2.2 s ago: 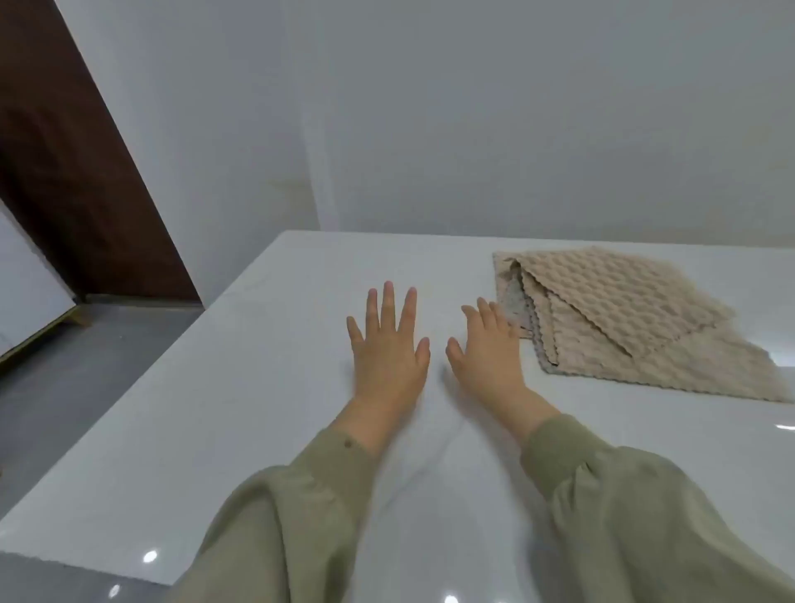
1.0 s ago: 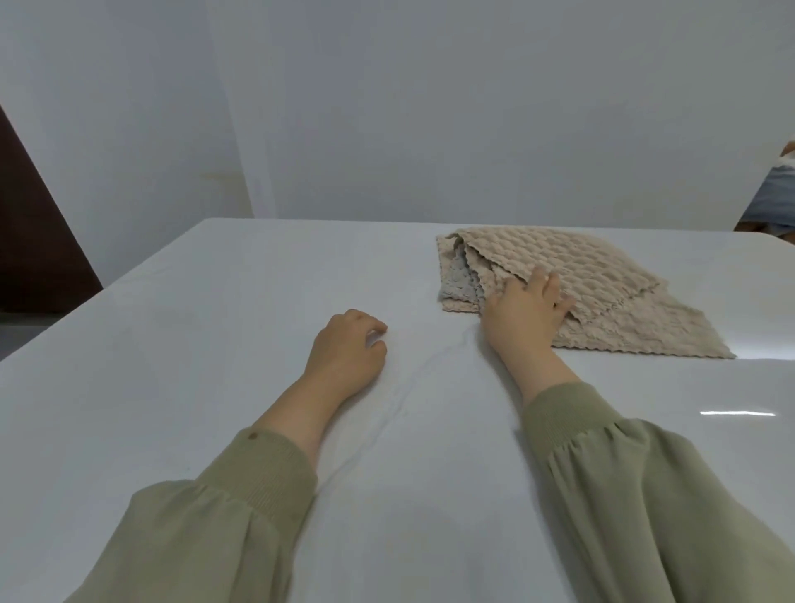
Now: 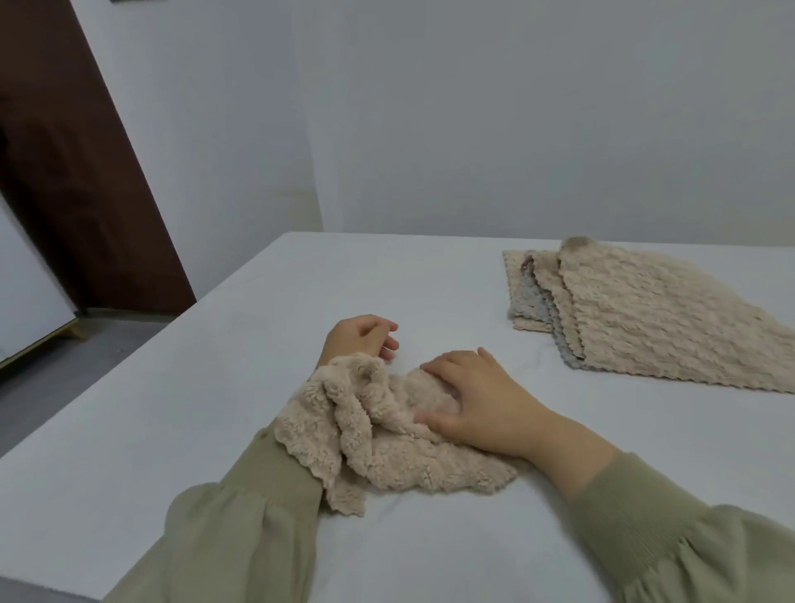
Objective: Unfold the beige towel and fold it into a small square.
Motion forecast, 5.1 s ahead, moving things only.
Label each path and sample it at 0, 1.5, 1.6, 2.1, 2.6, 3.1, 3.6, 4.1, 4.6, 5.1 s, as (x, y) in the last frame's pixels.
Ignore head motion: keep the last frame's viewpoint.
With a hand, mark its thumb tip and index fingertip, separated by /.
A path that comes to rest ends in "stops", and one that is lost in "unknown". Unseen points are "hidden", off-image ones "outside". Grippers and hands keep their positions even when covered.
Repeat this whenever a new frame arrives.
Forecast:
beige textured towel: (391, 429) (432, 389) (432, 389) (412, 332) (412, 327) (410, 367) (416, 367) (425, 380) (421, 367) (406, 346)
left hand: (380, 323)/(399, 330) (390, 353)/(394, 340) (386, 348)/(391, 343) (366, 308)/(336, 254) (401, 364)/(397, 349) (364, 342)/(388, 348) (362, 316)/(342, 293) (359, 330)/(372, 308) (334, 335)/(361, 332) (340, 301)/(335, 278)
right hand: (413, 411)/(418, 365) (494, 355)/(505, 352) (510, 356)/(511, 367) (483, 307)/(497, 270) (472, 359)/(467, 352) (499, 332)/(504, 351) (489, 355)/(501, 364) (519, 375)/(549, 366) (509, 271)/(503, 263) (449, 330)/(460, 302)

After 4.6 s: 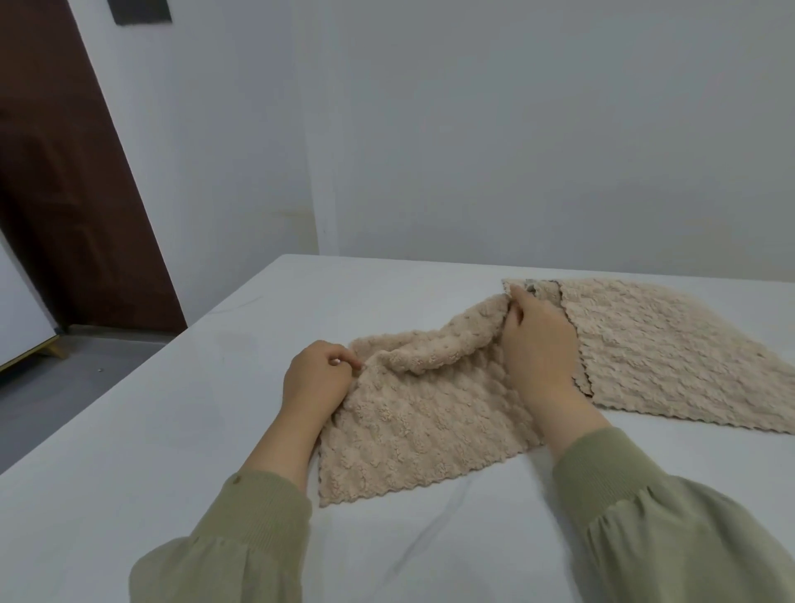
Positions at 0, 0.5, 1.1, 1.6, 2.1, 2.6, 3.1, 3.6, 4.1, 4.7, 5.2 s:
beige textured towel: (429, 404) (412, 382) (415, 394) (417, 395) (423, 401) (422, 410) (425, 402) (430, 400) (419, 366) (428, 379) (424, 379)
left hand: (335, 366)/(363, 363) (341, 330)/(336, 305) (382, 384)/(371, 346) (362, 394)/(362, 364) (323, 329)/(318, 309) (337, 326)/(335, 329) (335, 331)/(343, 312) (337, 304)/(340, 309) (314, 294)/(330, 308) (326, 383)/(337, 368) (321, 383)/(335, 351)
right hand: (516, 303)/(509, 294) (453, 362)/(464, 332) (453, 373)/(466, 341) (465, 401)/(471, 373) (486, 317)/(490, 309) (478, 326)/(471, 303) (497, 320)/(490, 322) (495, 323)/(496, 327) (491, 310)/(487, 311) (528, 376)/(526, 360) (528, 376)/(511, 368)

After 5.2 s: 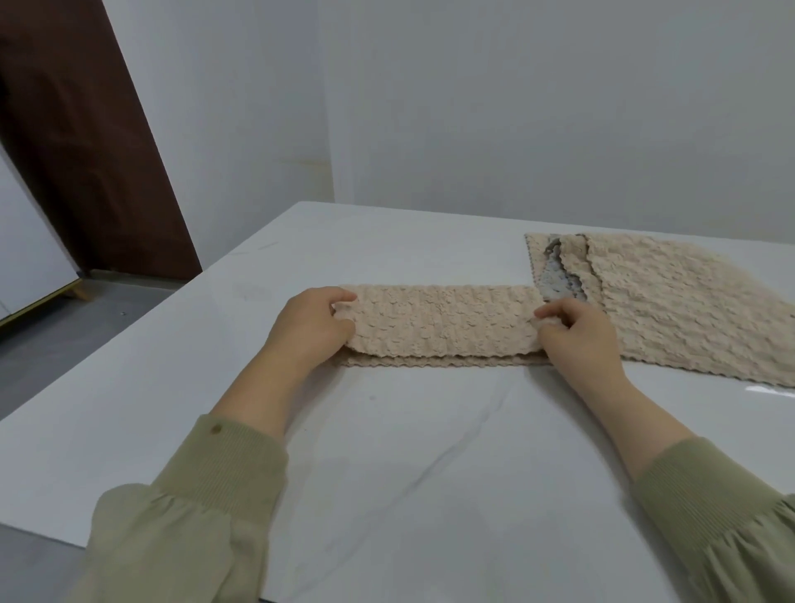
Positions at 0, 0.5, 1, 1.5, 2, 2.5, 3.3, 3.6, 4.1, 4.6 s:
beige textured towel: (445, 323) (443, 325) (455, 319) (451, 323) (449, 321) (444, 325) (443, 327) (444, 329) (462, 326) (456, 328)
left hand: (343, 322)/(356, 293) (352, 331)/(353, 311) (467, 358)/(470, 341) (448, 358)/(453, 352) (448, 353)/(449, 359) (421, 332)/(408, 299) (421, 288)/(422, 268) (422, 310)/(407, 284) (462, 313)/(452, 274) (470, 341)/(461, 301)
right hand: (550, 324)/(533, 316) (554, 336)/(535, 334) (558, 335)/(545, 326) (547, 333)/(541, 328) (512, 350)/(513, 357) (484, 296)/(485, 283) (456, 300)/(456, 287) (464, 306)/(472, 286) (528, 285)/(522, 276) (523, 298)/(525, 290)

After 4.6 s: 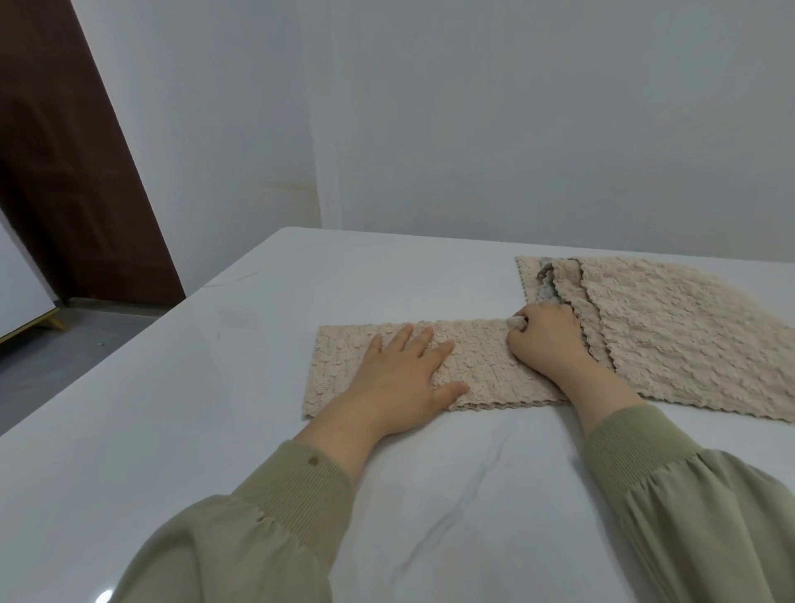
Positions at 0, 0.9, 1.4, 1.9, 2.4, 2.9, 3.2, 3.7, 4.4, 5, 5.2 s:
beige textured towel: (447, 363) (463, 360) (450, 356) (434, 378) (453, 427) (453, 431) (454, 434) (452, 425) (451, 410) (445, 381) (444, 383)
left hand: (463, 380)/(452, 334) (450, 332)/(433, 281) (437, 314)/(436, 324) (429, 317)/(435, 323) (386, 324)/(365, 292) (379, 319)/(362, 312) (391, 331)/(380, 324) (398, 325)/(384, 278) (379, 297)/(388, 292) (397, 340)/(389, 332) (401, 373)/(402, 351)
right hand: (517, 328)/(518, 319) (478, 283)/(469, 287) (469, 342)/(477, 308) (493, 315)/(479, 316) (506, 318)/(513, 297) (472, 330)/(481, 314) (460, 339)/(472, 333) (466, 324)/(485, 291) (489, 296)/(482, 297) (486, 343)/(489, 337) (495, 372)/(492, 367)

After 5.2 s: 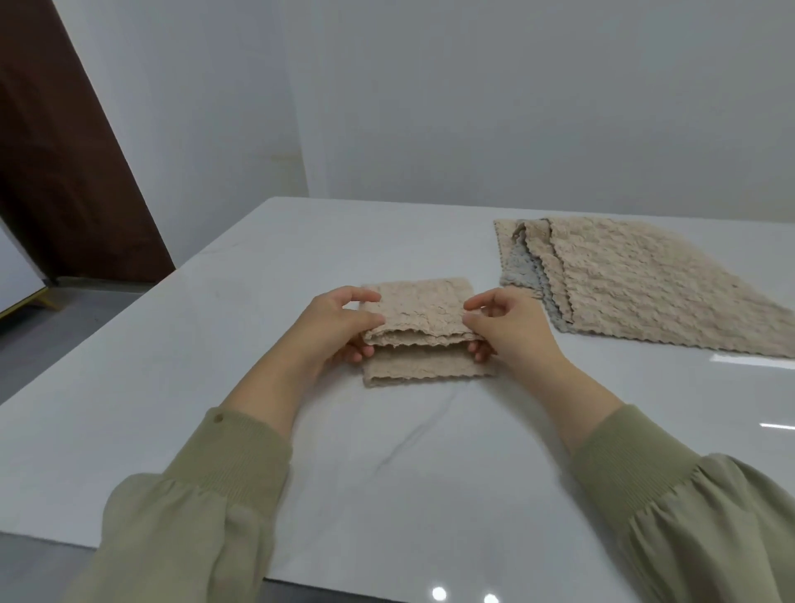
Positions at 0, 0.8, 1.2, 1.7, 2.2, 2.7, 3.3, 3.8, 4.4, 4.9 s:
beige textured towel: (422, 326) (421, 334) (421, 334) (432, 334) (428, 334) (427, 335) (412, 337) (416, 334) (412, 324) (312, 292)
left hand: (384, 318)/(385, 300) (385, 353)/(391, 320) (387, 342)/(390, 319) (423, 343)/(425, 304) (424, 344)/(423, 304) (420, 358)/(407, 303) (419, 361)/(396, 304) (399, 334)/(381, 289) (407, 365)/(420, 368) (294, 321)/(305, 308)
right hand: (466, 316)/(464, 311) (472, 340)/(465, 342) (473, 343)/(465, 345) (466, 359)/(468, 344) (480, 354)/(479, 356) (480, 360)/(476, 368) (438, 323)/(440, 293) (450, 316)/(453, 289) (471, 365)/(461, 349) (347, 318)/(341, 307)

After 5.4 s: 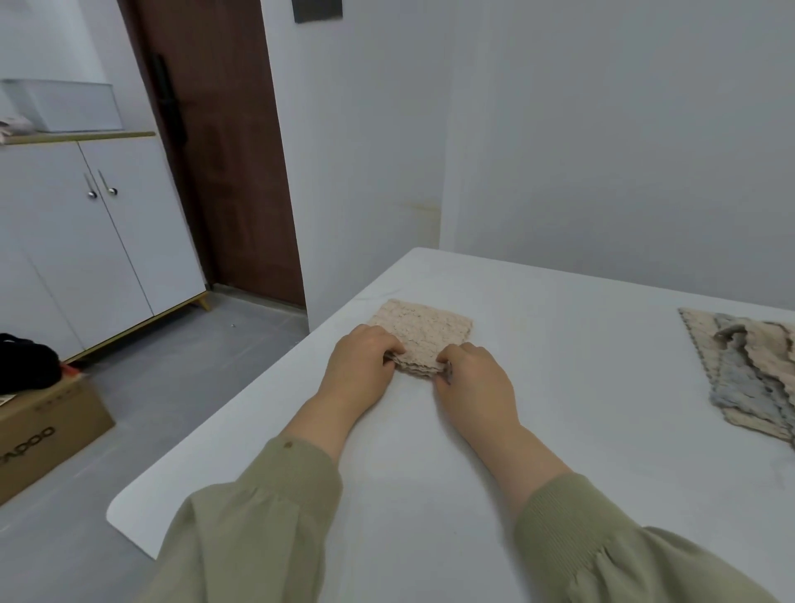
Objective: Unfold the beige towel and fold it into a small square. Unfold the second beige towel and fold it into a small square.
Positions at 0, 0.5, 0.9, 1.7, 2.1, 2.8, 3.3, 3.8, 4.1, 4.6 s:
beige textured towel: (776, 363) (776, 363) (776, 363) (776, 363) outside outside (693, 512) (655, 520) (652, 514) (658, 517)
left hand: (386, 357)/(401, 349) (390, 361)/(399, 350) (480, 390)/(477, 346) (734, 477)/(683, 416) (730, 474)/(683, 415) (652, 420)/(649, 398) (523, 376)/(525, 356) (546, 374)/(538, 402) (504, 360)/(482, 397) (518, 390)/(523, 411)
right hand: (445, 367)/(441, 359) (437, 366)/(437, 358) (530, 387)/(533, 366) outside outside outside (603, 451)/(616, 458) (627, 454)/(620, 423) (631, 451)/(647, 415) (631, 451)/(644, 416)

